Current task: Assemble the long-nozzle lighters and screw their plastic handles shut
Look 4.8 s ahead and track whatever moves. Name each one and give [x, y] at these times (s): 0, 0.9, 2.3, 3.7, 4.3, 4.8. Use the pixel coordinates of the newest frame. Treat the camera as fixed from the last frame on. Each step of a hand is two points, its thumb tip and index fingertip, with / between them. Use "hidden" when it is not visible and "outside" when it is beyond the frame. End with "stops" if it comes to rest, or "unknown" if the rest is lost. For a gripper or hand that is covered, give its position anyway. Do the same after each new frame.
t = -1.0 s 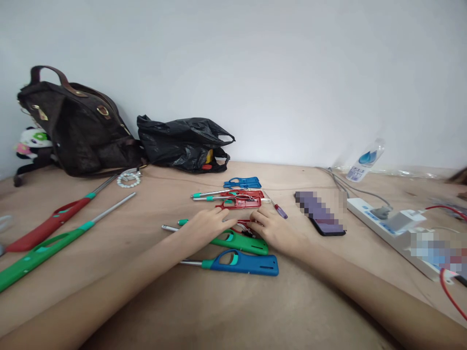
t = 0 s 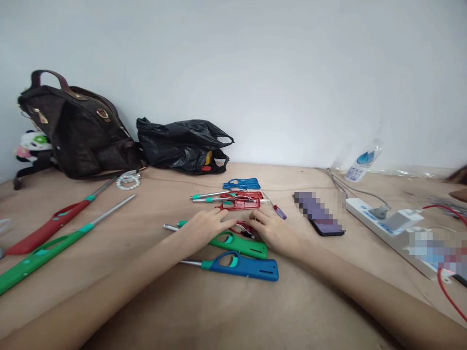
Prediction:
left hand: [223, 224]/[234, 221] [223, 224]/[236, 221] [222, 225]/[238, 221] [218, 224]/[227, 224] [216, 211]/[222, 213] [215, 211]/[217, 216]

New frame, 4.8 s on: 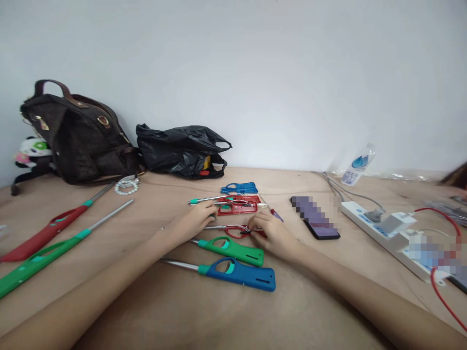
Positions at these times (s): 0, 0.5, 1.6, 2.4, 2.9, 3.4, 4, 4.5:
teal lighter trigger: [220, 219] [223, 221] [236, 230] [240, 229] stops
left hand: [212, 215]/[215, 220] [226, 216]/[229, 216] [230, 225]/[235, 231] [236, 224]/[240, 229] [235, 226]/[238, 228] [235, 226]/[236, 230] [235, 227]/[238, 228] [236, 226]/[240, 227]

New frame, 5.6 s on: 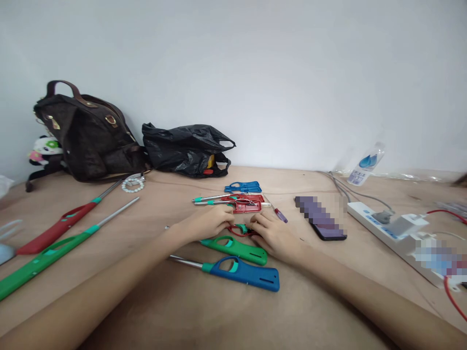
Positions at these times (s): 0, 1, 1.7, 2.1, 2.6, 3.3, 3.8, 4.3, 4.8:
red plastic handle cover: [245, 207] [245, 207] [242, 206] [239, 207] [243, 204] [253, 218] [253, 225] stops
left hand: [230, 223]/[230, 230] [230, 225]/[230, 231] [219, 211]/[227, 209] [217, 202]/[219, 206] [222, 202]/[223, 204] [231, 217]/[231, 214] [227, 225]/[231, 223] stops
right hand: [253, 236]/[246, 232] [260, 205]/[254, 204] [255, 209]/[256, 212] [263, 198]/[269, 194] [265, 193]/[267, 193] [259, 222]/[252, 213] [260, 230]/[255, 224] [259, 233]/[254, 225] [258, 234]/[255, 226]

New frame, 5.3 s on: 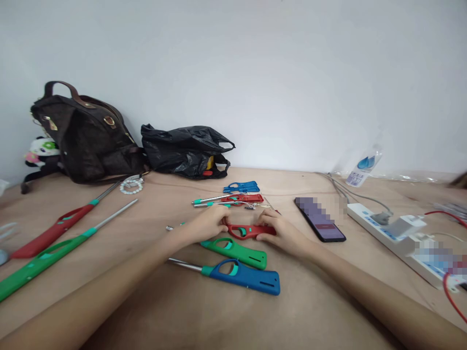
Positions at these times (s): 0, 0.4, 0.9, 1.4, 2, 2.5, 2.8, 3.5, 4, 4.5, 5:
red long-nozzle lighter: [239, 231] [240, 233] [239, 222] [244, 221] [254, 230] [257, 217] [260, 214] [257, 221] [255, 228] [253, 230] [234, 223]
red plastic handle cover: [252, 230] [251, 232] [250, 222] [252, 222] [257, 229] [261, 219] [264, 216] [260, 222] [259, 229] [256, 230] [248, 224]
left hand: [226, 227]/[226, 229] [226, 226]/[227, 230] [226, 218]/[234, 221] [231, 221]/[245, 219] [245, 231]/[254, 233] [218, 218]/[222, 204] [213, 204]/[216, 204] [224, 216]/[225, 220] [240, 227]/[241, 233] [239, 230]/[239, 238] [218, 220]/[216, 223]
right hand: [257, 236]/[256, 231] [257, 235]/[255, 231] [262, 229]/[262, 228] [264, 228]/[264, 229] [257, 232]/[256, 233] [263, 224]/[267, 223] [265, 220]/[269, 221] [262, 227]/[267, 227] [257, 234]/[263, 236] [260, 232]/[261, 237] [264, 232]/[265, 233]

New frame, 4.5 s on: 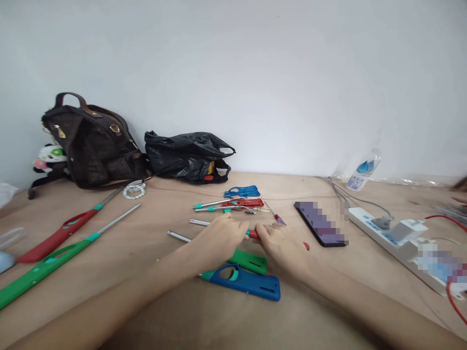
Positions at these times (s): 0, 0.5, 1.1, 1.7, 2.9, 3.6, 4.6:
red long-nozzle lighter: [253, 234] [235, 228] [239, 236] stops
left hand: [239, 234]/[239, 243] [219, 224]/[217, 228] [244, 238]/[252, 243] [248, 240]/[246, 244] stops
right hand: [260, 236]/[261, 242] [265, 237]/[266, 238] [286, 225]/[282, 230] [306, 245]/[304, 247] [266, 237]/[267, 239] [258, 233]/[265, 238] [278, 204]/[276, 204]

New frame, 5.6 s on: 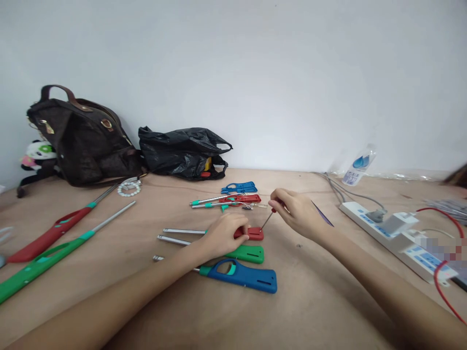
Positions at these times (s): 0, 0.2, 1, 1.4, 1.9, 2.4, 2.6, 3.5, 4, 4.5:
right hand: [271, 202]/[274, 208] [268, 206]/[276, 208] [266, 206]/[276, 208] [265, 209]/[275, 209] [262, 209]/[267, 211] [267, 211]/[272, 212] [264, 209]/[271, 211] [264, 212]/[270, 212] [262, 208]/[271, 210] [264, 208]/[273, 211]

